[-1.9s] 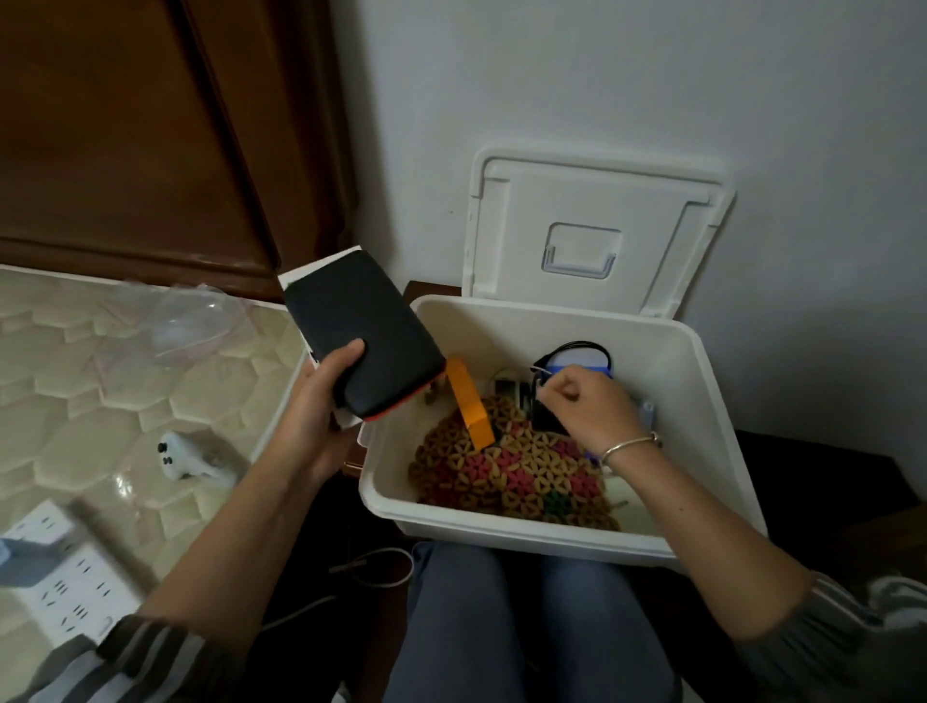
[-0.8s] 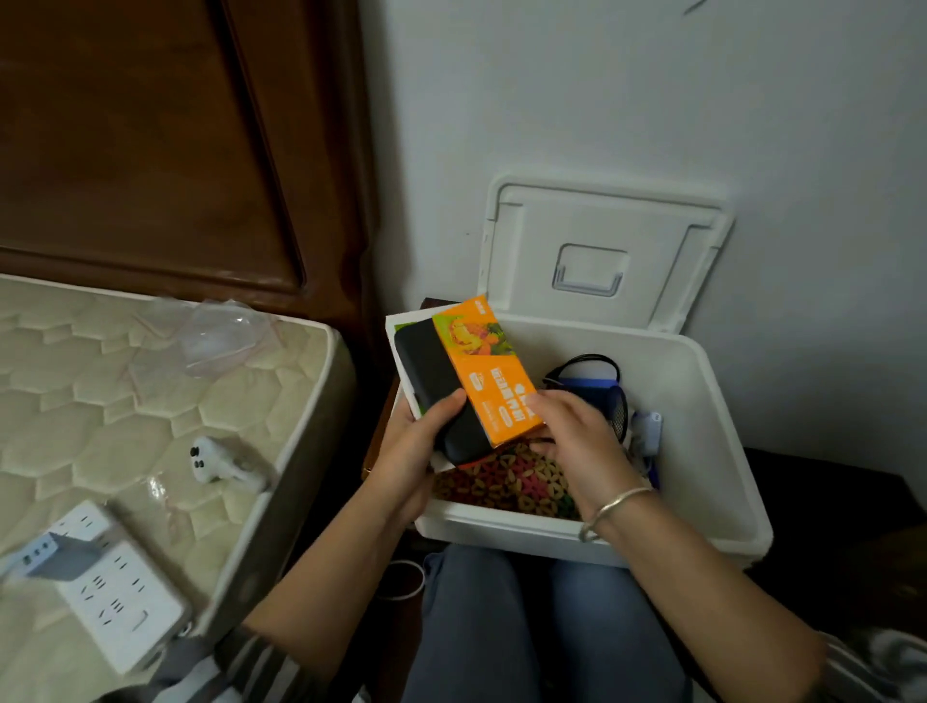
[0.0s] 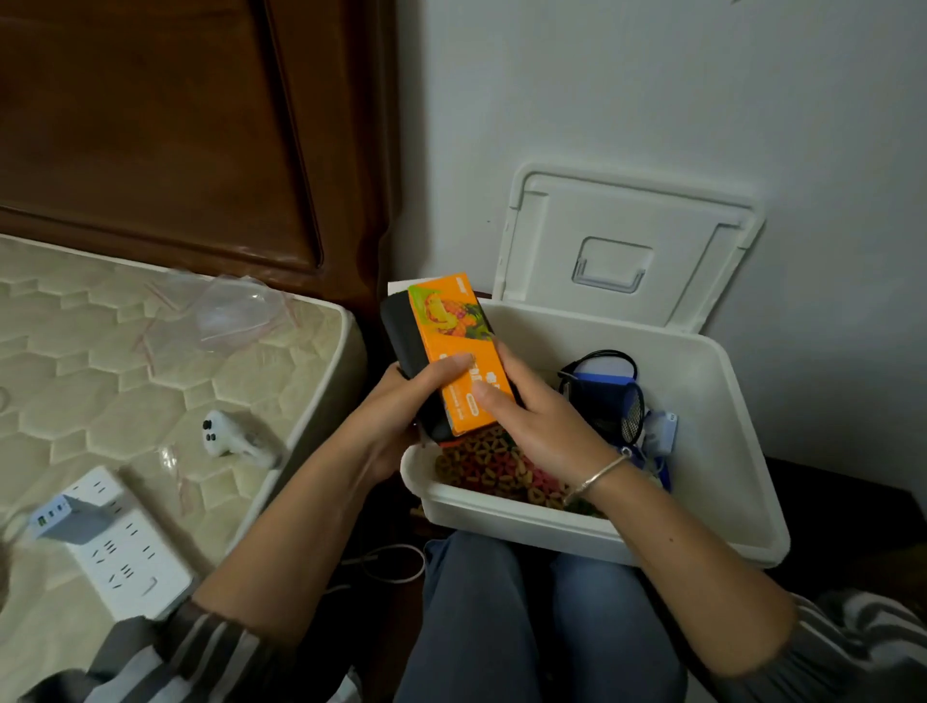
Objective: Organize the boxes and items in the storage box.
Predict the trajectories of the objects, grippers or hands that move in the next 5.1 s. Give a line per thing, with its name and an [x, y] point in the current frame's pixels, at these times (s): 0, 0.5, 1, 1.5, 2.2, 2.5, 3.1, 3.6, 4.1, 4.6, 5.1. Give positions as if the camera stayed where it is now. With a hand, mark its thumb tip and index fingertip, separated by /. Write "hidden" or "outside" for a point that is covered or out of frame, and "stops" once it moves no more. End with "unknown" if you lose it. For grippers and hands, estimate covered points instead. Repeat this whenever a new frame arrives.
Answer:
black zip case with flat white box: [417, 362] [444, 341] [443, 345] [440, 344] [453, 350] [442, 346] [437, 344] [443, 345] [437, 343] [426, 343] [422, 347]
orange carton: [461, 352] [421, 344] [417, 347] [410, 349] [426, 354] [413, 352] [407, 353] [409, 353] [406, 354] [396, 356] [392, 358]
round wooden flower-pattern trivet: [490, 461] [504, 441] [511, 452] [520, 452] [663, 433] [656, 479] [639, 435] [639, 435] hidden hidden hidden
round wooden flower-pattern trivet: hidden hidden hidden hidden [493, 467] [493, 467] [485, 478] [487, 473] [647, 453] [633, 463] [633, 463]
black and gold battery: hidden hidden hidden hidden hidden hidden [476, 404] [476, 404] [476, 404] [476, 404] [468, 421]
left hand: [468, 359]/[471, 353] [424, 354]/[436, 349] [417, 359]/[433, 355] [408, 356]/[423, 352] [430, 361]/[433, 351] [413, 357]/[426, 349] [403, 356]/[425, 345] [405, 357]/[428, 347] [405, 357]/[422, 346] [396, 359]/[411, 346] [390, 361]/[405, 349]
right hand: [473, 377]/[470, 332] [509, 445]/[498, 418] [486, 449]/[485, 403] [503, 442]/[486, 412] [666, 411]/[668, 400] [658, 447]/[661, 431] [487, 469]/[468, 429] [494, 446]/[497, 437] [675, 436]/[669, 427] [500, 417]/[490, 396] [482, 409]/[465, 385]

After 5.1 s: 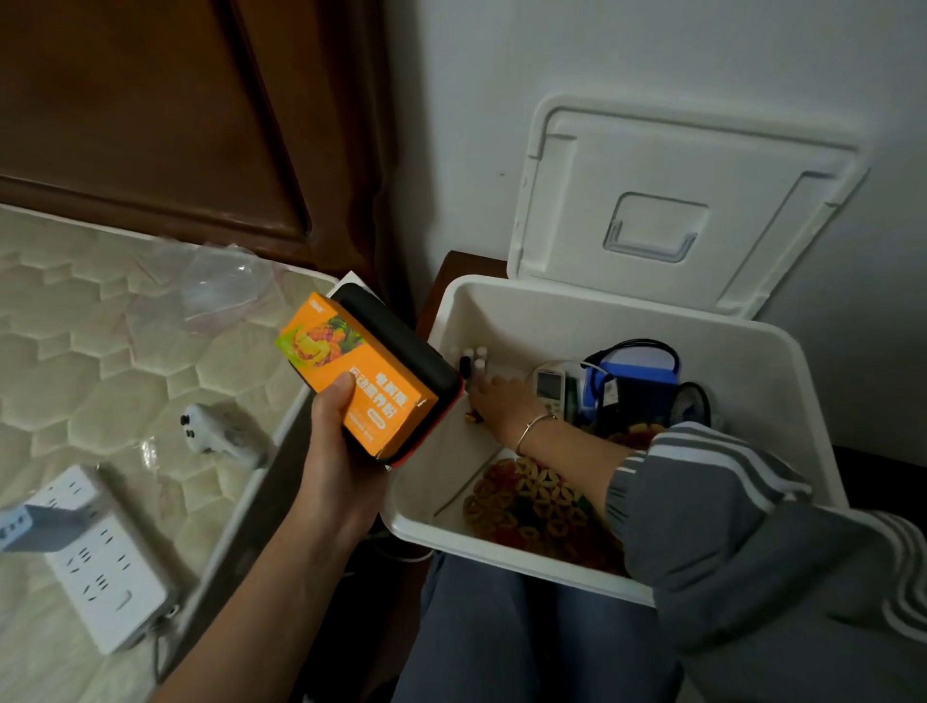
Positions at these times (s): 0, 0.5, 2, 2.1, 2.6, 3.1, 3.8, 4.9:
black zip case with flat white box: [403, 352] [408, 350] [390, 362] [395, 361] [394, 360] [481, 393] [481, 396] [456, 399]
orange carton: [356, 375] [362, 375] [347, 373] [355, 368] [447, 382] [508, 456] [513, 456] [483, 484]
round wooden flower-pattern trivet: [533, 510] [533, 510] [575, 538] [584, 541] [604, 546] [637, 549] [636, 544] [583, 464]
black and gold battery: [475, 415] [669, 476] hidden hidden hidden hidden hidden hidden
left hand: [358, 375]/[383, 353] [371, 376]/[393, 351] [349, 378]/[365, 362] [360, 372]/[364, 359] [450, 376]/[390, 337] [514, 461]/[454, 375] [509, 478]/[484, 383] [479, 497]/[506, 418]
right hand: [491, 401]/[473, 372] [668, 489]/[656, 472] [471, 520]/[505, 507] [481, 534]/[508, 512] [514, 511]/[535, 508] [567, 485]/[580, 486] [565, 481]/[574, 483] [504, 524]/[498, 467]

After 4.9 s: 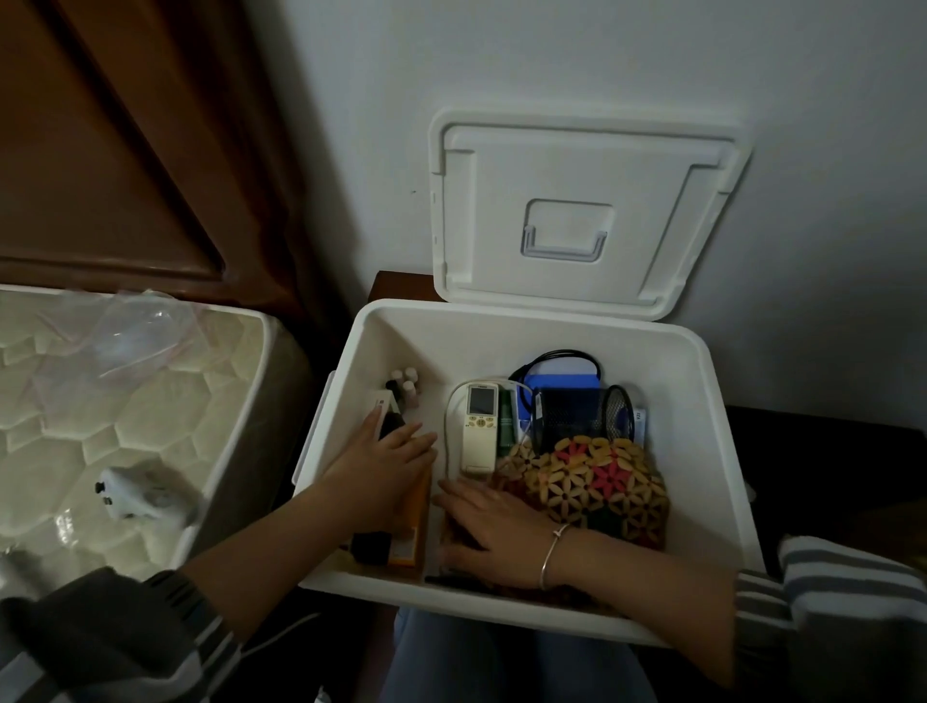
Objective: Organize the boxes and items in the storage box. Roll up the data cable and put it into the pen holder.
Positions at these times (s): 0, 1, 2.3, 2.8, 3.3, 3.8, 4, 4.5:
black zip case with flat white box: [382, 428] [379, 446] stops
orange carton: [411, 515] [424, 542] stops
round wooden flower-pattern trivet: [519, 475] [498, 539] stops
black mesh pen holder: [584, 416] [584, 416] [587, 416] [577, 420] [539, 386] [468, 490] [455, 486] [459, 484]
white data cable: [456, 388] [456, 388] [456, 388] [456, 388] [456, 388] [456, 388] [486, 378] [616, 413]
left hand: [416, 525]/[438, 439] [503, 440]/[494, 412] [650, 437]/[586, 374] [636, 435]/[569, 394] [565, 361]/[515, 322] [498, 449]/[451, 412] [486, 450]/[443, 408] [493, 457]/[450, 404]
right hand: [434, 554]/[432, 492] [686, 446]/[721, 382] [701, 453]/[720, 384] [704, 454]/[721, 386] [702, 455]/[721, 389] [590, 414]/[589, 413] [573, 421]/[591, 417] [653, 406]/[654, 386]

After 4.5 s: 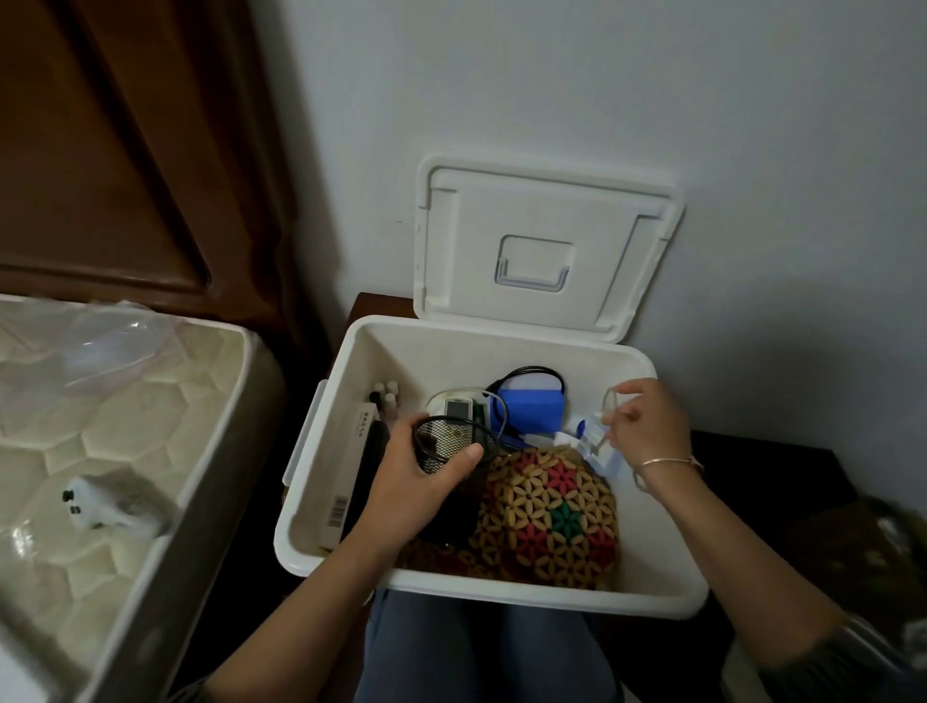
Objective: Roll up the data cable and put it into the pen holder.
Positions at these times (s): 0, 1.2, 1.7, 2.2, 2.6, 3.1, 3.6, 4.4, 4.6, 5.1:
black mesh pen holder: [450, 471] [480, 498] [477, 478] [464, 471] stops
white data cable: [579, 420] outside outside outside [845, 154] [709, 50] outside [638, 280] [677, 308] [610, 375]
left hand: [478, 451]/[436, 408] [524, 473]/[476, 444] [510, 457]/[468, 436] [615, 397]/[600, 321] [567, 334]/[578, 354] [610, 22]/[662, 67] outside [603, 356]/[599, 379] [511, 345]/[522, 379] [440, 338]/[442, 369]
right hand: [610, 414]/[610, 397] outside outside outside outside [662, 343]/[683, 289] [677, 171]/[600, 173] [679, 227]/[646, 234] [813, 260]/[800, 256] [765, 368]/[769, 367]

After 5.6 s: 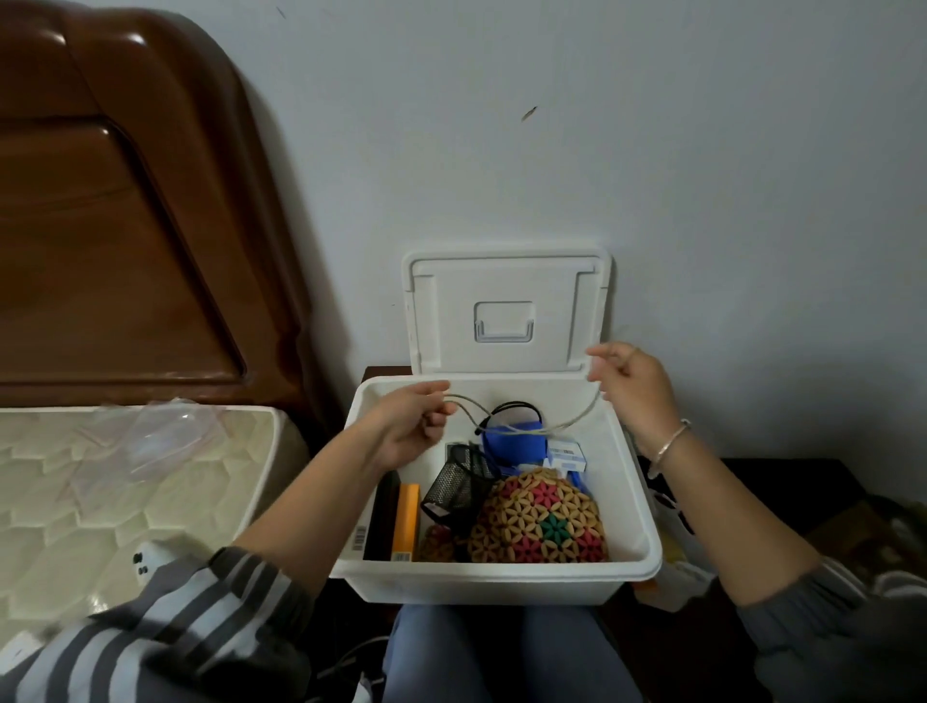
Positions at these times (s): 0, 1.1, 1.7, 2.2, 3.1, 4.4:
white data cable: [529, 431] [518, 406] [534, 401] [501, 446] [483, 465] [513, 451]
left hand: [441, 400]/[453, 389] [470, 384]/[496, 394] [459, 423]/[484, 417] [470, 414]/[497, 418] [428, 481]/[451, 476] [484, 437]/[487, 466]
right hand: [597, 361]/[586, 351] [562, 401]/[551, 401] [624, 364]/[628, 361] [499, 430]/[502, 369] [529, 458]/[558, 481] [506, 459]/[509, 471]

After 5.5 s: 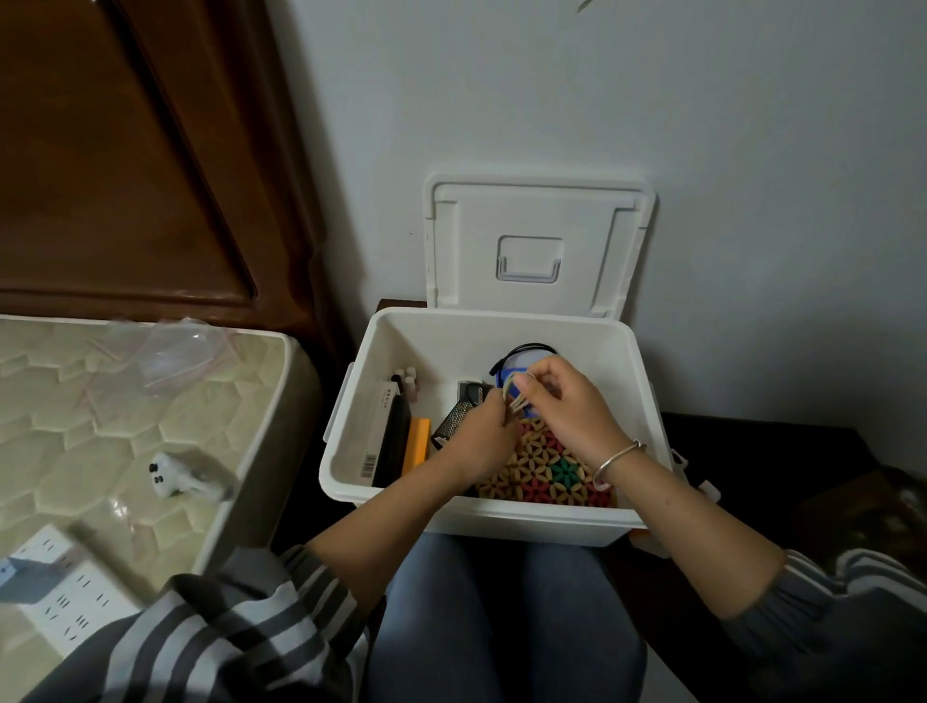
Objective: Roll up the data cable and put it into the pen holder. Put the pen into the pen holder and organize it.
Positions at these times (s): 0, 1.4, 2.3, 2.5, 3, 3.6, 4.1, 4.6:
black mesh pen holder: [459, 420] [510, 395] [493, 422] [475, 395] [442, 358] [415, 346] [407, 343] [402, 340]
white data cable: [514, 394] [587, 354] [510, 400] [495, 382] [443, 357] [414, 348] stops
left hand: [512, 414]/[517, 411] [511, 453]/[478, 356] [533, 463]/[482, 352] [513, 439]/[454, 342] [468, 402]/[413, 337] [450, 388]/[386, 331] stops
right hand: [519, 375]/[521, 385] [630, 302]/[636, 339] [501, 342]/[506, 383] [574, 305]/[523, 324] [602, 385]/[602, 398] [514, 406]/[528, 405] [517, 406]/[535, 409] [561, 420]/[566, 424]

